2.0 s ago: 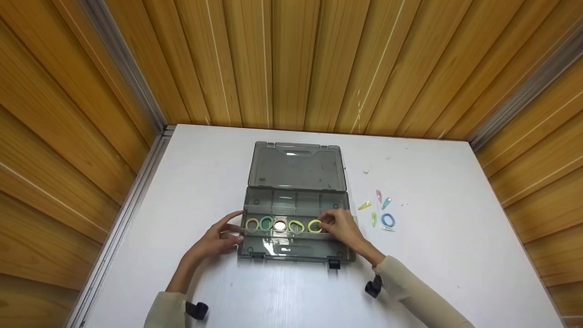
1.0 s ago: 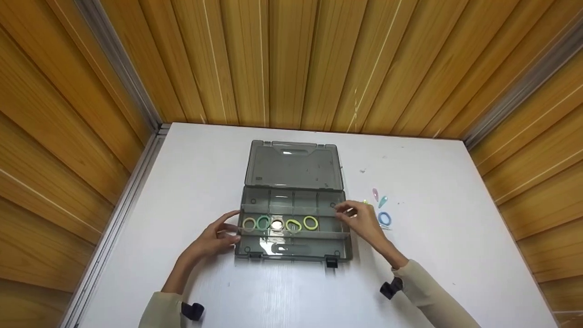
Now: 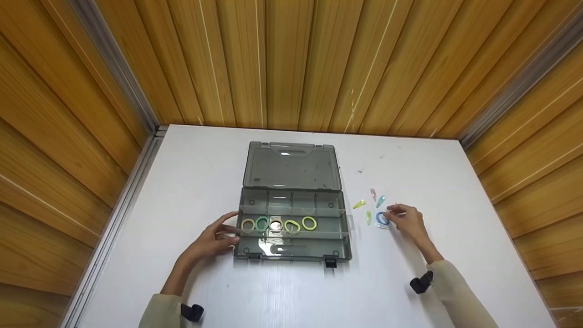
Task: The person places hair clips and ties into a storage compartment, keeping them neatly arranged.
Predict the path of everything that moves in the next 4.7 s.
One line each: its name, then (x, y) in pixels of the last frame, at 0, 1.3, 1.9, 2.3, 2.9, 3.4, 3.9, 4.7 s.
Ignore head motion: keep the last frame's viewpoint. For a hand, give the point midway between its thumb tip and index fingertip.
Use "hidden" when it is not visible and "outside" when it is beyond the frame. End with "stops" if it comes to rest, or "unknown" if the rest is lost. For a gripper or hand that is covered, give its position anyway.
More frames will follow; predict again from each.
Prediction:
blue hair tie: (383, 219) (383, 219) (357, 214) (340, 218) (327, 219) (323, 223) stops
right hand: (392, 214) (391, 214) (365, 212) (349, 217) (336, 222) (330, 224) (329, 225) (364, 211)

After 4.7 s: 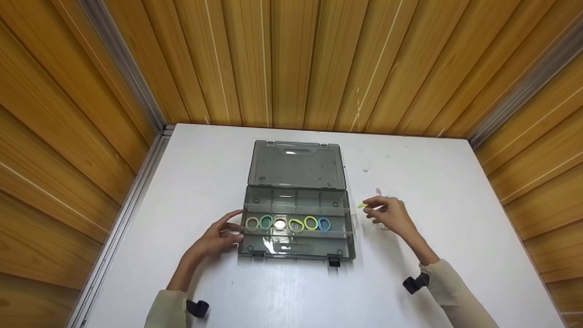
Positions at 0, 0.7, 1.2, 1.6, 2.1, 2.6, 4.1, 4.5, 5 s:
light green hair clip: (373, 218) (373, 218) (373, 219) (371, 216) (370, 215) (356, 204) (275, 194) (270, 196) (261, 198)
right hand: (369, 210) (380, 218) (379, 220) (379, 220) (379, 217) (361, 206) (282, 199) (276, 201) (269, 202)

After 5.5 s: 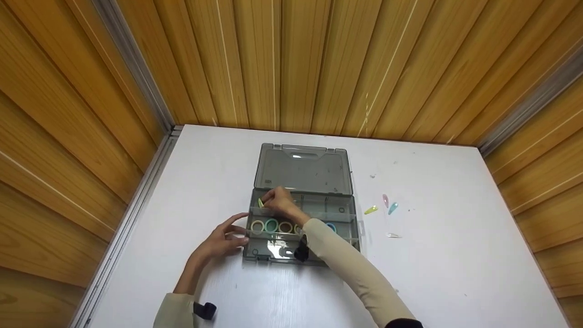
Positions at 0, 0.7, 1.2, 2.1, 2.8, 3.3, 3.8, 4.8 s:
white hair clip: (394, 235) (394, 235) (394, 235) (394, 235) (394, 235) (390, 233) (392, 232) (382, 225)
right hand: (269, 207) (269, 207) (272, 200) (377, 195) (403, 235) (397, 230) (394, 229) (390, 220)

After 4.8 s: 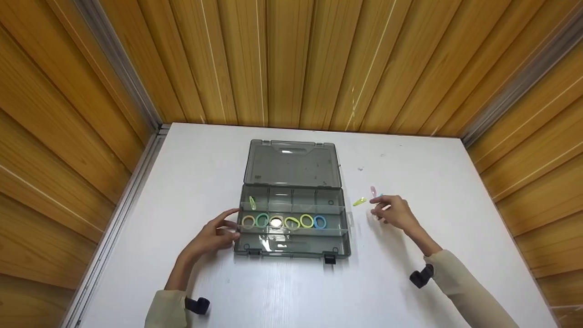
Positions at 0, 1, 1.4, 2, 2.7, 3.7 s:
white hair clip: (370, 215) (331, 191) (309, 189) (285, 190) (273, 198) (273, 203)
right hand: (377, 210) (335, 192) (314, 192) (290, 194) (281, 203) (286, 201)

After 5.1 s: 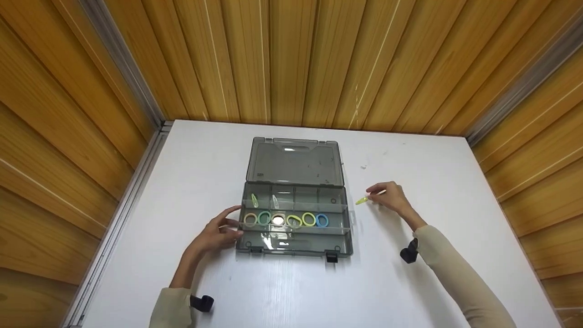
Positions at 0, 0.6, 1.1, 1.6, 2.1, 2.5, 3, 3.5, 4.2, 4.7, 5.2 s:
yellow hair clip: (362, 200) (362, 201) (362, 202) (365, 192) (330, 188) (311, 190) (292, 193) (290, 196) (290, 199) stops
right hand: (374, 196) (366, 206) (368, 207) (372, 194) (338, 191) (318, 194) (300, 199) (298, 201) (297, 201) (321, 189) (374, 189)

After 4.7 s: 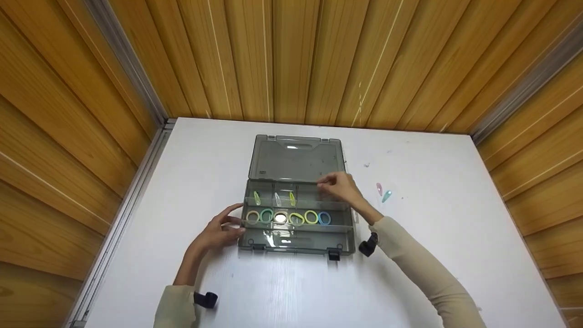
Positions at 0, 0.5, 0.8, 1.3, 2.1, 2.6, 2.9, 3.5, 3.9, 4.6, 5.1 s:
light blue hair clip: (386, 195) (386, 195) (386, 195) (385, 198) (384, 201) (386, 202) (386, 204) (385, 202) (384, 202) (364, 198) (338, 190)
right hand: (324, 188) (377, 187) (395, 191) (391, 199) (389, 205) (391, 209) (391, 210) (391, 205) (391, 206) (368, 199) (344, 194)

